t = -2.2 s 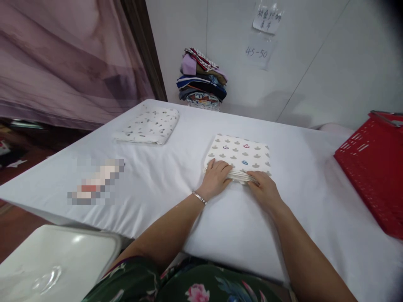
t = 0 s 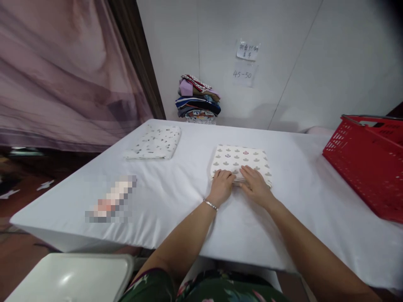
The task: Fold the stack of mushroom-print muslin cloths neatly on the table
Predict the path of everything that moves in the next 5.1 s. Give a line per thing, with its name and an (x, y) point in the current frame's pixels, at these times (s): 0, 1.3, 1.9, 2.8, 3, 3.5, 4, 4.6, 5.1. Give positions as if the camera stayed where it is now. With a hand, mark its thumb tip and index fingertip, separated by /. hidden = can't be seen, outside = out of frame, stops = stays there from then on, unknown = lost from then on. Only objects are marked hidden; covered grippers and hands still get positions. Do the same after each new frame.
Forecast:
left hand: (231, 182)/(236, 179) (212, 174)/(210, 178) (212, 175)/(211, 176) (230, 181)/(228, 169) stops
right hand: (241, 184)/(238, 172) (237, 190)/(233, 177) (237, 190)/(233, 178) (254, 175)/(258, 167) (255, 175)/(257, 169) (252, 159)/(253, 152) (248, 153)/(253, 148) (238, 156)/(241, 150) (215, 153)/(218, 147)

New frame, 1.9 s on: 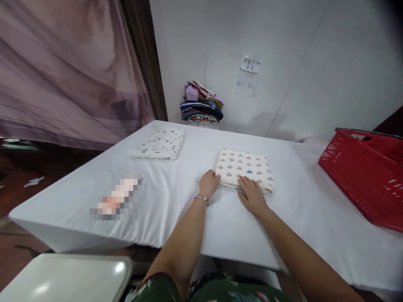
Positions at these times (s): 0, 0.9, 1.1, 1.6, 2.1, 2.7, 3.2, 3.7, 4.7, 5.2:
left hand: (217, 176)/(215, 177) (234, 183)/(232, 172) (234, 182)/(232, 172) (234, 182)/(232, 173) (233, 184)/(231, 173) (233, 184)/(232, 172) (233, 184)/(232, 172) (232, 184)/(231, 173) (228, 183)/(230, 172) (228, 183)/(230, 172)
right hand: (241, 192)/(237, 180) (257, 179)/(260, 171) (258, 179)/(259, 173) (254, 163)/(255, 157) (251, 158)/(255, 154) (241, 160)/(243, 155) (220, 156)/(222, 150) (223, 152)/(225, 148) (246, 157)/(249, 153) (251, 158)/(255, 153)

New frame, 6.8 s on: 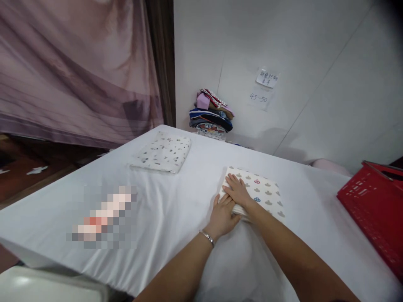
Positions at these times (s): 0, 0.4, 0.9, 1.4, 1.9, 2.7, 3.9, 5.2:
folded cream mushroom-print muslin cloth: (251, 193) (252, 194) (251, 196) (252, 195) (251, 195) (252, 195) (258, 205) (256, 201)
left hand: (241, 215)/(241, 202) (223, 198)/(222, 191) (223, 197)/(222, 191) (223, 196)/(221, 190) (223, 196)/(221, 190) (237, 219)/(240, 201) (241, 222)/(256, 210) (247, 222)/(257, 213)
right hand: (224, 186)/(225, 178) (235, 202)/(233, 192) (288, 222)/(284, 214) (284, 209)/(279, 215) (279, 207)/(273, 206) (279, 213)/(276, 209) (291, 229)/(286, 218) (284, 204)/(288, 197)

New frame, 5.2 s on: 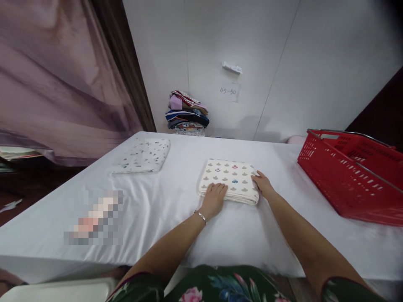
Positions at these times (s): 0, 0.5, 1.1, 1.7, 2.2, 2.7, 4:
left hand: (222, 196)/(228, 187) (214, 195)/(216, 187) (211, 191)/(213, 187) (225, 191)/(225, 192) stops
right hand: (251, 176)/(256, 171) (262, 203)/(260, 198) (254, 200)/(252, 197) (246, 194)/(243, 196) (247, 199)/(243, 199) (247, 199)/(243, 199) (247, 198)/(243, 195)

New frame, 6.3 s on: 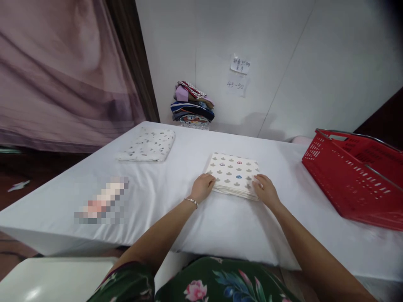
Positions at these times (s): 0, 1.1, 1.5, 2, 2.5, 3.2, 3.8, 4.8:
folded cream mushroom-print muslin cloth: (233, 174) (233, 174) (233, 173) (232, 174) (232, 175) (214, 181) stops
left hand: (214, 181)/(216, 183) (206, 182)/(205, 177) (223, 174)/(220, 165) (216, 174)/(213, 167) (215, 169)/(211, 173) (193, 173)/(191, 174) (206, 174)/(202, 165) (207, 174)/(202, 166)
right hand: (254, 182)/(253, 177) (227, 183)/(227, 176) (227, 183)/(227, 175) (246, 178)/(250, 171) (252, 176)/(258, 174) (240, 184)/(237, 182) (240, 174)/(238, 174) (231, 195)/(229, 194)

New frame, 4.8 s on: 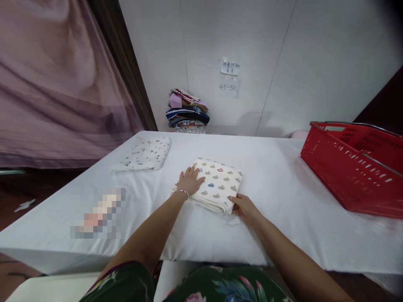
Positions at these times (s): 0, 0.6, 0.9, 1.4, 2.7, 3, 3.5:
left hand: (204, 178)/(199, 170) (221, 213)/(223, 196) (221, 210)/(225, 199) (222, 213)/(225, 200) (218, 208)/(224, 197) (217, 207)/(223, 198) (199, 199)/(203, 185)
right hand: (228, 197)/(227, 196) (231, 213)/(227, 207) (229, 214)/(226, 209) (228, 216)/(226, 210) (234, 207)/(242, 193) (234, 208)/(227, 193) (231, 192)/(224, 185)

